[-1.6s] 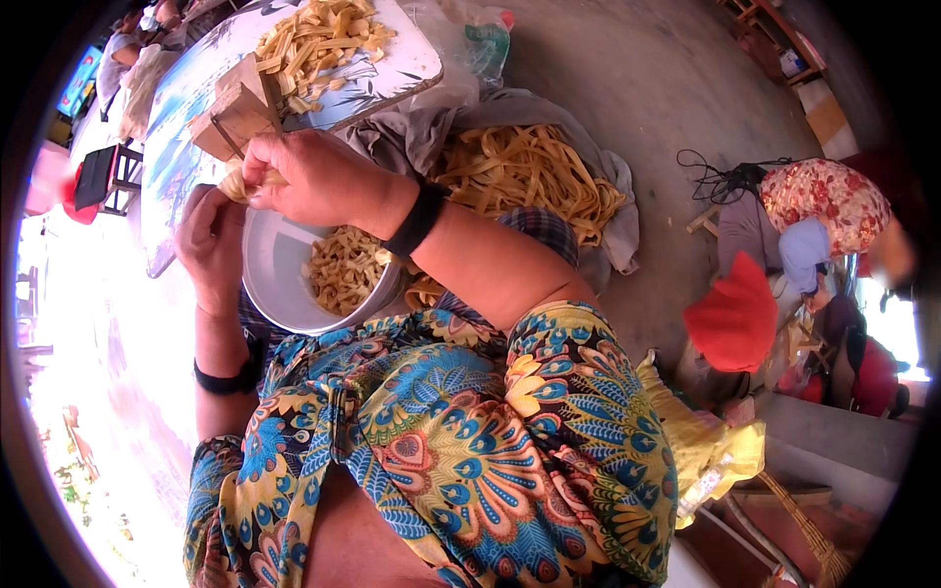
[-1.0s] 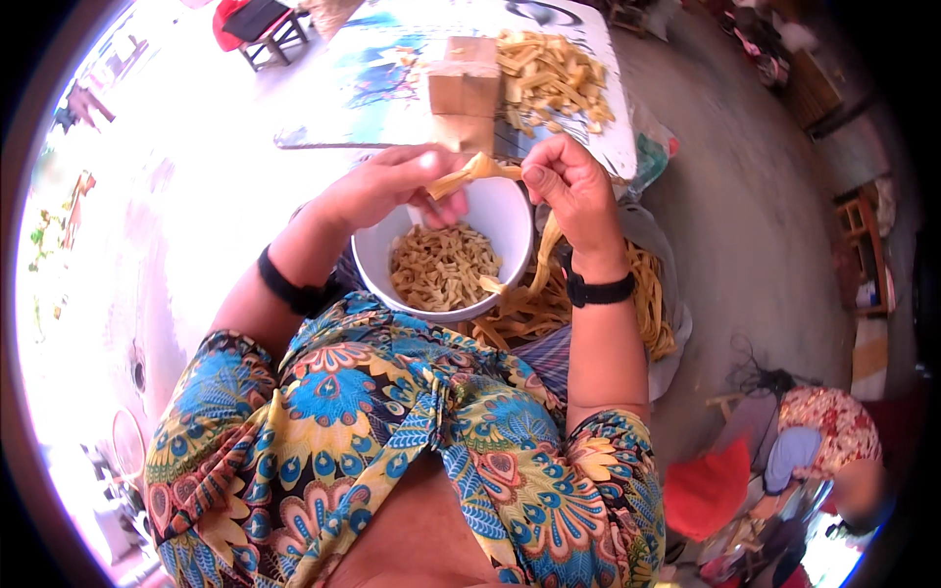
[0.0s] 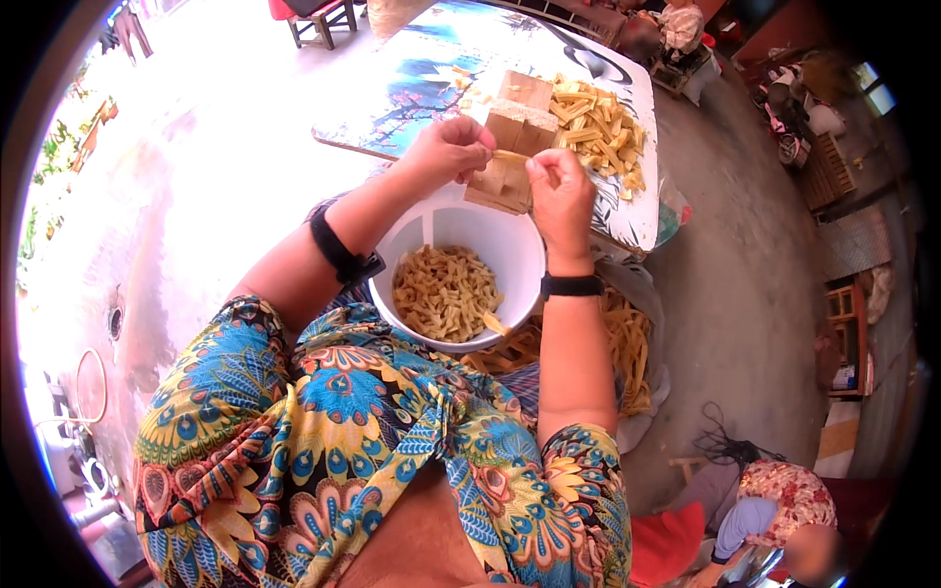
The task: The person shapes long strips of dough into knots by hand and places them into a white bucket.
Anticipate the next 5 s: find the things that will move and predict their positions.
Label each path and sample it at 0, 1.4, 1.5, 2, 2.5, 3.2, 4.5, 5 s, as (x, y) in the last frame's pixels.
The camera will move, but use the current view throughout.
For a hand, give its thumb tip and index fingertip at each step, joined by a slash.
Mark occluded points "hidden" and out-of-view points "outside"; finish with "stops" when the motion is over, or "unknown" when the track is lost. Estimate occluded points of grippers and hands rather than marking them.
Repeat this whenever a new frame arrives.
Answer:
long yellow dough strip: (515, 157) (529, 179) (539, 193) (521, 199) (517, 244) (545, 261) (532, 203) (529, 181)
left hand: (488, 151)/(488, 149) (520, 188)/(542, 178) (527, 183)/(545, 173) (505, 211)/(515, 200) (513, 236)/(519, 250) (489, 262)/(488, 283) (528, 209)/(551, 189) (480, 189)/(523, 166)
right hand: (530, 165)/(537, 168) (526, 211)/(525, 209) (553, 204)/(552, 205) (527, 217)/(533, 219) (523, 243)/(536, 237) (570, 259)/(580, 257) (536, 216)/(546, 213) (532, 223)/(532, 214)

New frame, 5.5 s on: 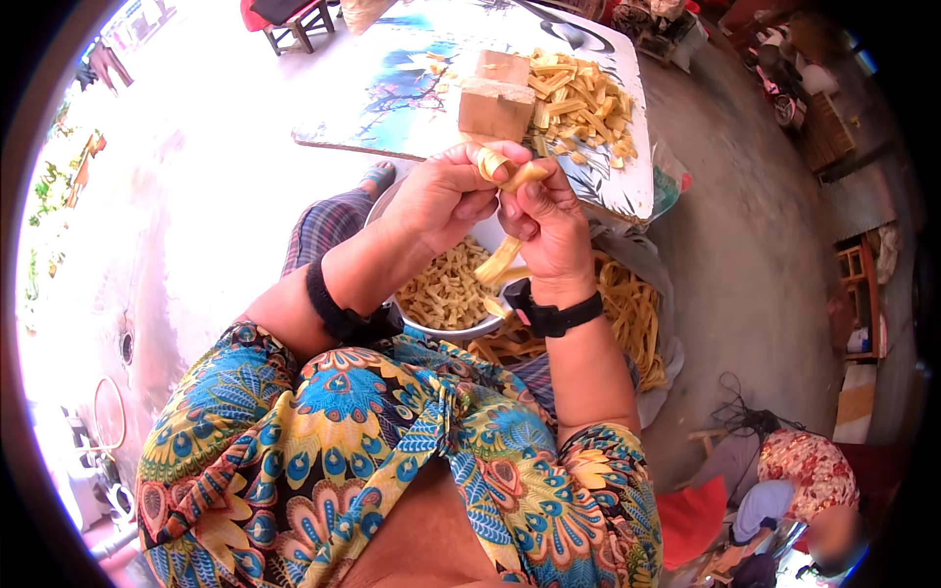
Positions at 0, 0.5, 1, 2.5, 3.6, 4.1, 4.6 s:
long yellow dough strip: (518, 179) (501, 189) (567, 253) (534, 253) (537, 278) (505, 289) (475, 196)
left hand: (497, 170)/(514, 158) (486, 199)/(504, 184) (490, 222)/(480, 236) (508, 178)/(528, 151) (521, 174)/(546, 156) (453, 161)/(475, 146) (435, 194)/(453, 210)
right hand: (528, 186)/(531, 186) (504, 210)/(514, 203) (583, 205)/(590, 205) (523, 178)/(529, 183) (561, 192)/(544, 187) (491, 182)/(504, 190) (504, 197)/(513, 191)

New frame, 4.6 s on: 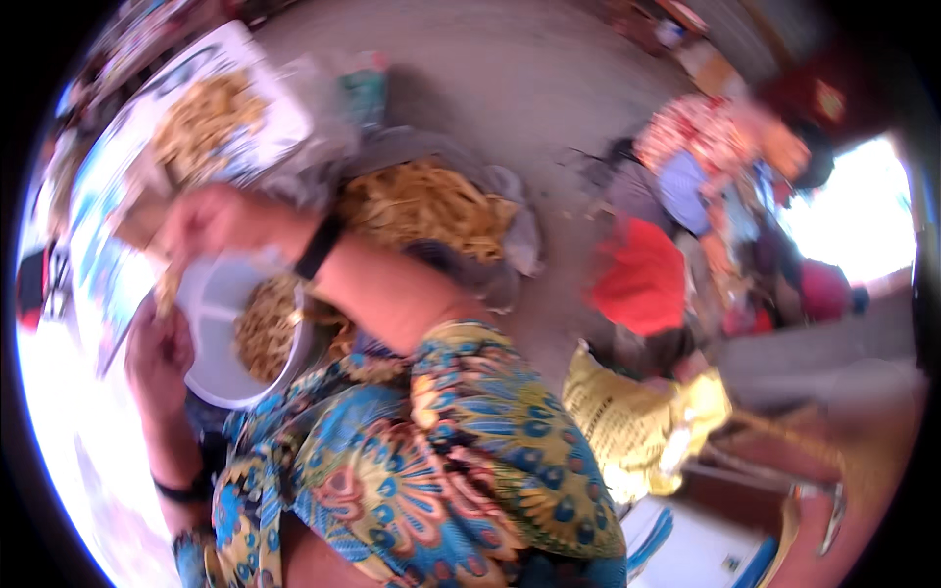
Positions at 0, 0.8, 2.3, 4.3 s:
long yellow dough strip: (171, 284) (165, 272) (189, 252) (153, 263)
left hand: (154, 313)/(174, 306) (142, 286)/(145, 287) (141, 278)/(153, 269) (155, 303)/(162, 240)
right hand: (183, 261)/(182, 251) (165, 280)/(167, 264) (163, 214)/(171, 254) (174, 287)/(152, 295)

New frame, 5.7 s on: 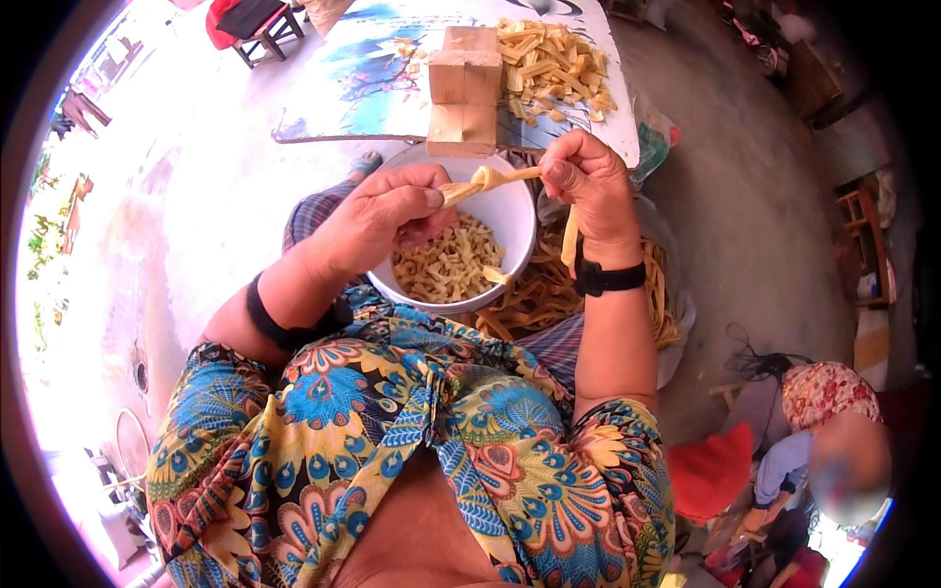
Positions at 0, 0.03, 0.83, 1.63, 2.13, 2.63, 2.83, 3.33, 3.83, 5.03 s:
long yellow dough strip: (518, 175) (515, 173) (482, 170) (521, 188) (488, 144) (481, 150) (470, 156) (504, 158) (484, 171) (530, 159)
left hand: (438, 188)/(439, 217) (435, 186)/(439, 215) (433, 141)/(451, 149) (476, 167)/(505, 143) (469, 155)/(508, 136) (476, 159)/(504, 147) (465, 166)/(479, 150) (440, 158)/(459, 177) (461, 164)/(458, 164) (405, 132)/(449, 157)
right hand: (548, 168)/(554, 170) (545, 166)/(552, 169) (509, 173)/(507, 185) (536, 182)/(513, 181) (481, 185)/(475, 178) (496, 157)/(503, 162) (487, 172)/(498, 172) (559, 142)/(562, 144) (512, 154)/(517, 157) (579, 128)/(525, 129)

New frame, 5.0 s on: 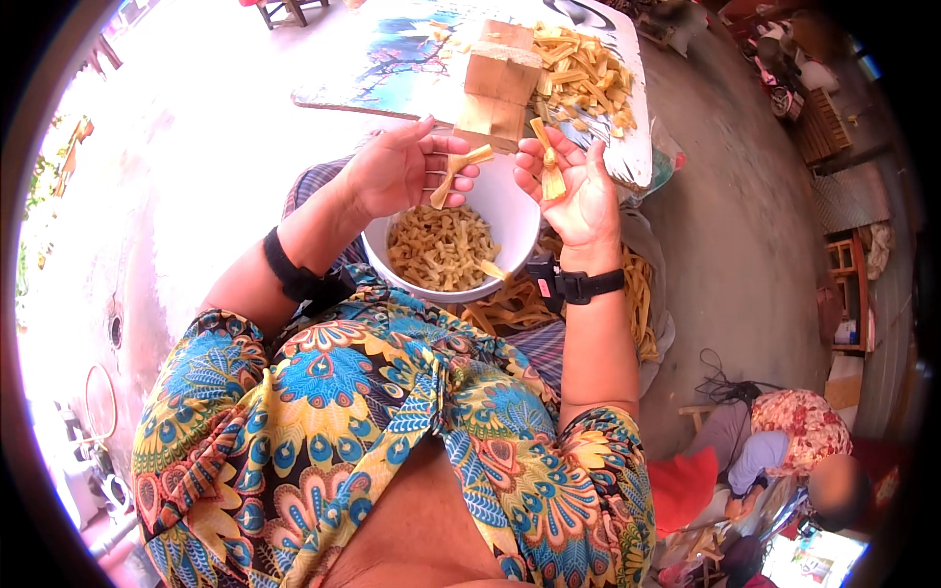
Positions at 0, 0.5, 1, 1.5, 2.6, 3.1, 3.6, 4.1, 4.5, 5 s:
long yellow dough strip: (548, 162) (527, 185) (489, 179) (491, 167) (555, 173) (515, 194) (500, 189) (485, 209) (479, 179) (494, 128)
short yellow dough piece: (457, 169) (440, 170) (441, 156) (434, 148) (449, 182) (441, 175) (440, 171) (440, 168) (430, 158) (447, 107)
left hand: (432, 115)/(470, 148) (462, 159)/(474, 162) (461, 160)/(462, 165) (453, 155)/(460, 156) (467, 183)/(470, 195) (462, 166)/(461, 179) (471, 182)/(470, 183) (475, 188)/(477, 189) (471, 170)/(478, 172) (482, 127)/(480, 124)
right hand: (601, 140)/(549, 133) (544, 174)/(527, 168) (516, 174)/(512, 174) (539, 157)/(525, 164) (577, 150)/(544, 165) (546, 149)/(509, 154) (540, 149)/(487, 162) (512, 155)/(462, 173) (493, 180)/(495, 178) (503, 131)/(507, 132)

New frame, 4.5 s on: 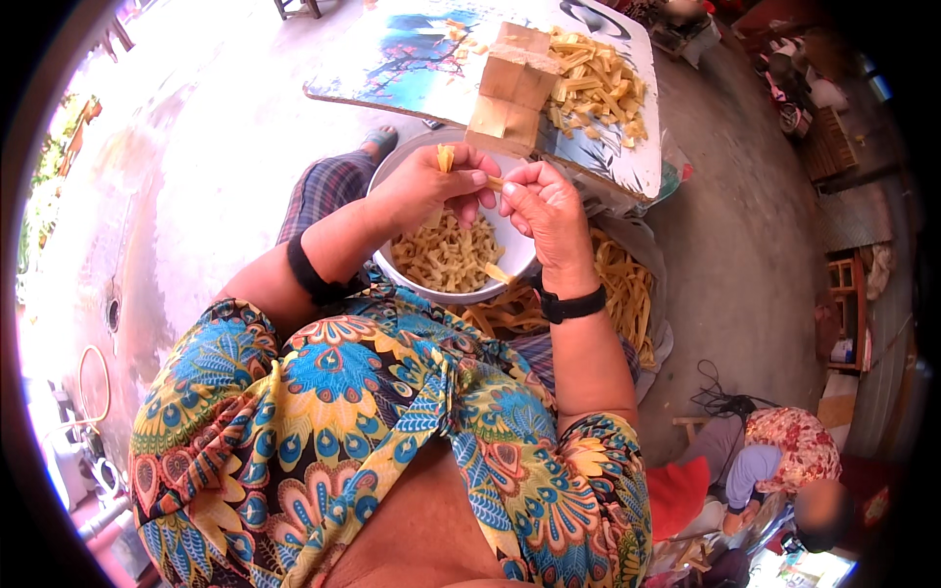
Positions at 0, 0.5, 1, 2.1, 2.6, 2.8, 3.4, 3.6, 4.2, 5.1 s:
long yellow dough strip: (494, 184) (512, 134) (509, 123) hidden hidden hidden hidden hidden hidden hidden
short yellow dough piece: (445, 160) (465, 109) (473, 98) (423, 42) (463, 140) (479, 151) (479, 124) (481, 117) (480, 115) hidden
left hand: (486, 175)/(493, 176) (500, 132)/(498, 128) (498, 118)/(493, 117) (439, 14)/(447, 35) (455, 117)/(470, 115) (471, 128)/(484, 126) (491, 129)/(485, 124) (492, 119)/(485, 116) (495, 116)/(482, 114) (441, 208)/(448, 192)
right hand: (508, 186)/(510, 184) (521, 137)/(524, 138) (519, 123)/(521, 124) (479, 219)/(482, 216) (478, 190)/(492, 175) (485, 185)/(504, 171) (521, 135)/(519, 136) (522, 128)/(521, 128) (518, 123)/(518, 123) (628, 105)/(640, 91)

